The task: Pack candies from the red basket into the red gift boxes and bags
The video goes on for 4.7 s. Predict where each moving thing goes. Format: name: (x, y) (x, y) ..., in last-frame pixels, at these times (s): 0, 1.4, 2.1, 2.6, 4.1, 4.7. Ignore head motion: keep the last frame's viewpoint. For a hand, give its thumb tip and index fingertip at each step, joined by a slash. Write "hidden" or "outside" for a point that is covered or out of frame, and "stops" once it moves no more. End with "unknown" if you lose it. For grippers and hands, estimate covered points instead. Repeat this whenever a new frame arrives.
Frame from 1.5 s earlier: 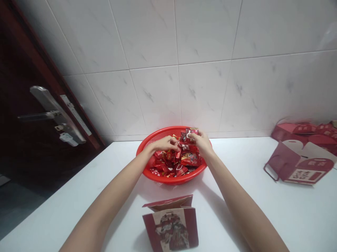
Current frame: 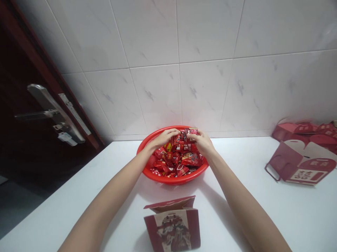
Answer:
left hand: (181, 133)/(180, 136) (185, 137)/(187, 136) (184, 139)/(185, 138) (184, 143)/(186, 141) (182, 144)/(183, 139) (183, 137)/(181, 132)
right hand: (186, 135)/(187, 131) (186, 136)/(187, 133) (187, 136)/(187, 133) (187, 136)/(188, 134) (193, 130)/(195, 130) (189, 134)/(190, 132)

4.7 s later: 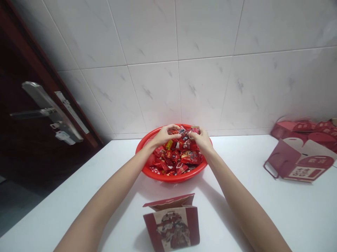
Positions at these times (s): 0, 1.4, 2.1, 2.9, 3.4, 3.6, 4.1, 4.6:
red gift bag with traditional wedding illustration: (173, 225) (173, 225) (173, 225) (173, 225) (173, 225) (173, 225) (182, 215) (190, 215)
bunch of red wrapped candies: (189, 133) (186, 133) (186, 135) (182, 132) (197, 133) (204, 138) (204, 149) (199, 178)
left hand: (182, 135)/(180, 131) (181, 142)/(183, 128) (185, 142)/(183, 139) (167, 143)/(166, 138) (164, 184)/(166, 185) (154, 225)/(160, 222) (174, 212)/(174, 203) (173, 214)/(182, 205)
right hand: (188, 132)/(189, 130) (186, 133)/(188, 130) (184, 134)/(186, 131) (178, 131)/(185, 127) (195, 132)/(202, 127) (207, 135)/(212, 128) (204, 148)/(211, 137) (202, 177)/(206, 156)

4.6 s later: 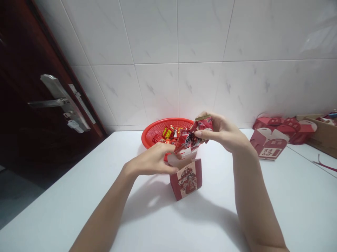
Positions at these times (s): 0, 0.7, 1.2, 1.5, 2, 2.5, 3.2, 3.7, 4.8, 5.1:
red gift bag with traditional wedding illustration: (186, 176) (189, 181) (189, 182) (189, 181) (187, 183) (188, 187) (188, 187) (187, 183) (183, 174) (183, 176)
bunch of red wrapped candies: (192, 137) (191, 153) (189, 159) (188, 158) (191, 157) (190, 165) hidden hidden hidden hidden
left hand: (175, 168)/(181, 164) (182, 181)/(182, 168) (180, 181)/(177, 170) (181, 180)/(180, 168) (179, 180)/(177, 169) (179, 187)/(193, 170) (177, 183)/(191, 168) (180, 171)/(187, 164) (170, 156)/(169, 158) (170, 159)/(171, 160)
right hand: (194, 133)/(197, 127) (192, 158)/(189, 157) (192, 161)/(192, 159) (190, 160)/(190, 156) (191, 161)/(189, 160) (190, 166)/(180, 167) (192, 168)/(190, 169) (195, 165)/(190, 150) (187, 156)/(192, 154) (183, 152)/(195, 155)

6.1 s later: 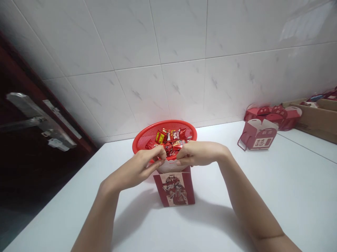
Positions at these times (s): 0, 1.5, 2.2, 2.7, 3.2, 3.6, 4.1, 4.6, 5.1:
red gift bag with traditional wedding illustration: (175, 186) (180, 219) (182, 212) (186, 214) (186, 219) (184, 210) (178, 197) (184, 203) (192, 216)
left hand: (163, 159)/(162, 166) (166, 235)/(193, 201) (154, 225)/(186, 196) (171, 218)/(188, 192) (175, 204)/(174, 171) (172, 188)/(172, 177) (166, 177)/(170, 173) (170, 186)/(175, 180) (176, 189)/(179, 184)
right hand: (179, 164)/(191, 163) (214, 247)/(206, 233) (208, 224)/(200, 217) (209, 225)/(198, 213) (205, 204)/(204, 186) (198, 189)/(189, 178) (189, 176)/(185, 175) (194, 177)/(196, 171) (192, 182)/(190, 181)

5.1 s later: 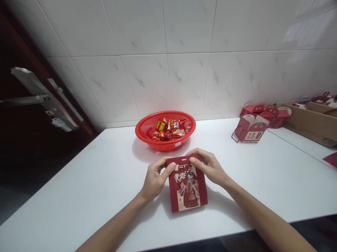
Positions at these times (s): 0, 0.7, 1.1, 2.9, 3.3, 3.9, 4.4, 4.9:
red gift bag with traditional wedding illustration: (187, 184) (192, 162) (190, 169) hidden hidden hidden hidden (281, 143)
red and cream gift box with cartoon couple: hidden hidden hidden outside outside (13, 247) (60, 194) (177, 173)
left hand: (176, 164)/(178, 162) (173, 163)/(173, 153) (175, 164)/(174, 154) unknown
right hand: (190, 158)/(187, 159) (202, 147)/(198, 149) (196, 155)/(193, 151) unknown

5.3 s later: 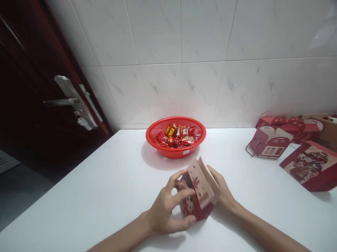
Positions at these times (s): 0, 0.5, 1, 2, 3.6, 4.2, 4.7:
red and cream gift box with cartoon couple: (197, 190) (193, 192) (189, 183) (188, 178) stops
left hand: (193, 215)/(194, 193) (176, 173)/(182, 169) (182, 164)/(185, 159) (178, 141)/(181, 140) (185, 151)/(181, 142) (180, 142)/(179, 142) (180, 128)/(179, 129)
right hand: (198, 176)/(198, 178) (212, 166)/(194, 171) (213, 179)/(195, 164) (197, 178)/(199, 163) unknown

